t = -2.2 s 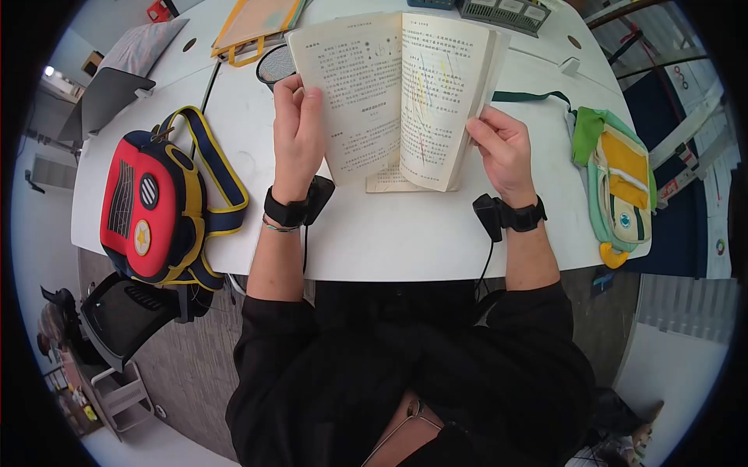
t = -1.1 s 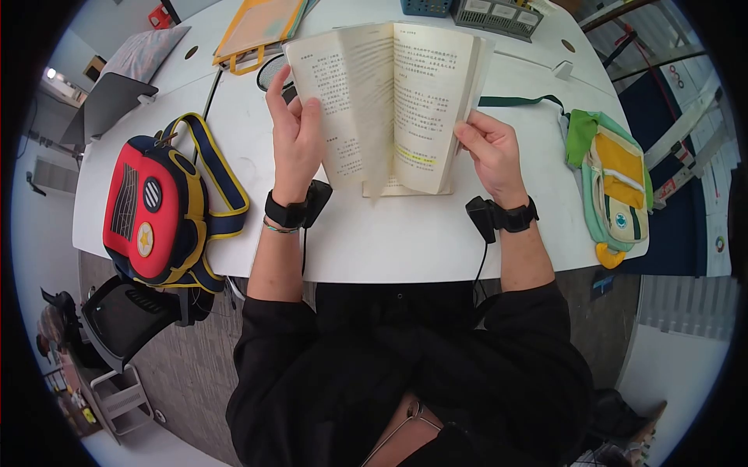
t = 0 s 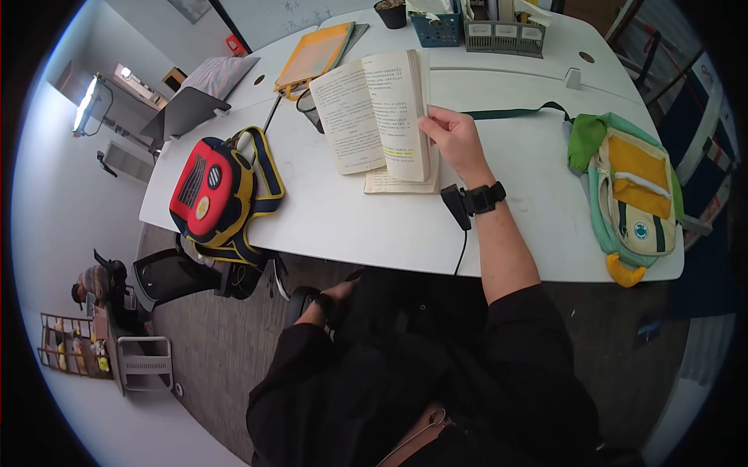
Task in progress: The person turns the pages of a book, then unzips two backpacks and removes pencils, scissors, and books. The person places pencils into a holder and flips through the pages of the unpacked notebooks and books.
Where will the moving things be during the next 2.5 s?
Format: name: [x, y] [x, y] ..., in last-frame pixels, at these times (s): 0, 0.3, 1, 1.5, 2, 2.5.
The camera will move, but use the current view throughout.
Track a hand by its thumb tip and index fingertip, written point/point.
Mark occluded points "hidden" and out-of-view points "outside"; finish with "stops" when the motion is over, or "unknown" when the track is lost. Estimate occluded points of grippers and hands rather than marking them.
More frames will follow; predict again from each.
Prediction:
left hand: [358, 278]/[360, 287] [362, 283]/[359, 295] [362, 289]/[360, 300] [358, 294]/[357, 305] stops

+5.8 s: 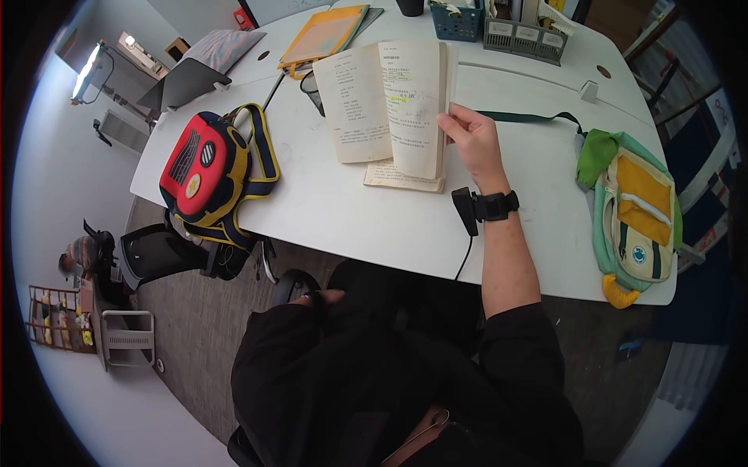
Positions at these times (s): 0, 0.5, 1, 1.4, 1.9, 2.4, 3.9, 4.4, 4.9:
paperback book with yellow highlights: [386, 105] [387, 135] [408, 143] [412, 141] [408, 136] [400, 136] hidden hidden hidden
right hand: [440, 118]/[432, 113] [439, 117]/[433, 111] [458, 112]/[451, 103] [452, 113]/[448, 103] [450, 113]/[447, 102] [448, 117]/[443, 108] [440, 114]/[432, 105] unknown

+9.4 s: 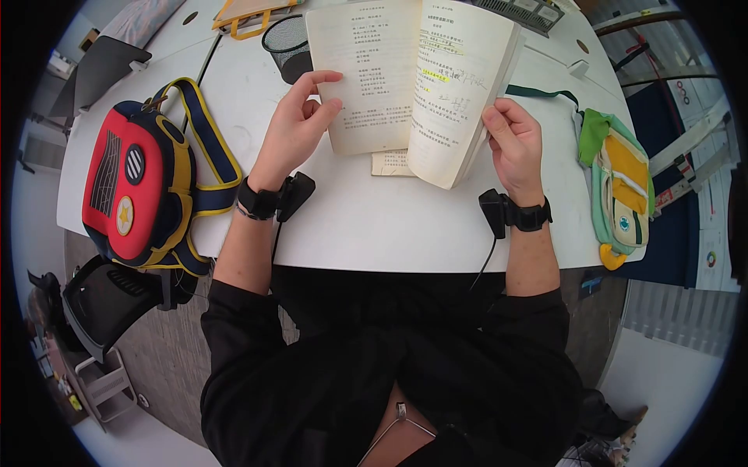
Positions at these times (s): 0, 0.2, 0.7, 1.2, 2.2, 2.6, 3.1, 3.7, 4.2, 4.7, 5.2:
paperback book with yellow highlights: [414, 85] [413, 85] [410, 87] [409, 86] [409, 86] [405, 91] [356, 89] stops
left hand: [338, 103]/[339, 82] [339, 103]/[340, 80] [331, 88]/[340, 87] [318, 80]/[329, 96] [322, 89]/[314, 88] [343, 109]/[352, 103] [328, 100]/[333, 102] stops
right hand: [486, 110]/[476, 108] [485, 112]/[475, 109] [482, 112]/[471, 109] [482, 112]/[471, 109] [479, 114]/[468, 111] [472, 124]/[460, 116] [612, 439]/[592, 402] outside unknown

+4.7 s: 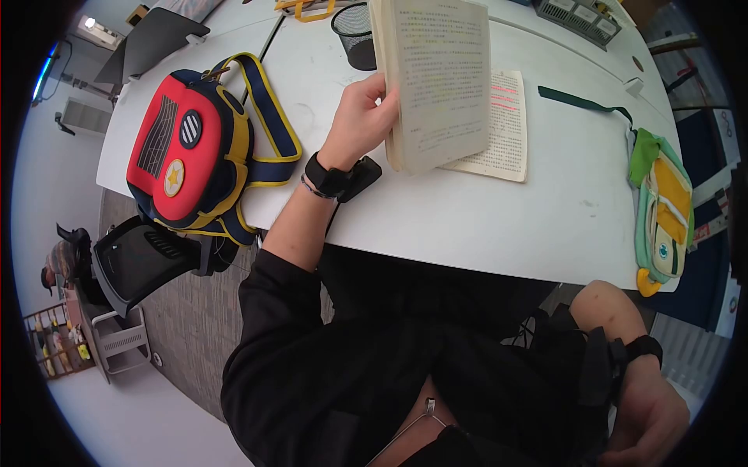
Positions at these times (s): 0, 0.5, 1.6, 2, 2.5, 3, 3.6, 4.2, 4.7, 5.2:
paperback book with yellow highlights: [432, 82] [433, 82] [448, 86] [478, 75] [484, 83] [479, 80] stops
left hand: [404, 85]/[409, 91] [403, 86]/[408, 91] [436, 124]/[450, 87] [404, 82]/[413, 55] [396, 93]/[408, 52] [393, 93]/[407, 57] [392, 94]/[407, 59] [392, 93]/[406, 57] [406, 76]/[400, 53] [405, 72]/[385, 41]

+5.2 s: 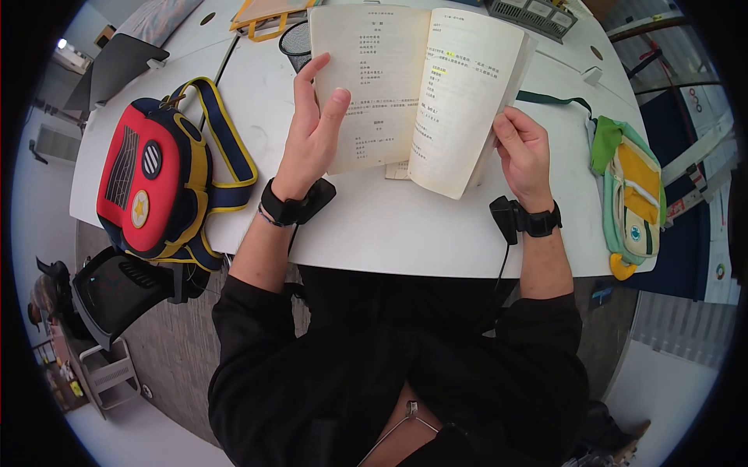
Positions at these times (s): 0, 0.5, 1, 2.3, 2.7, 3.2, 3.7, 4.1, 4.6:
left hand: [344, 90]/[326, 58] [342, 90]/[327, 59] [328, 86]/[326, 60] stops

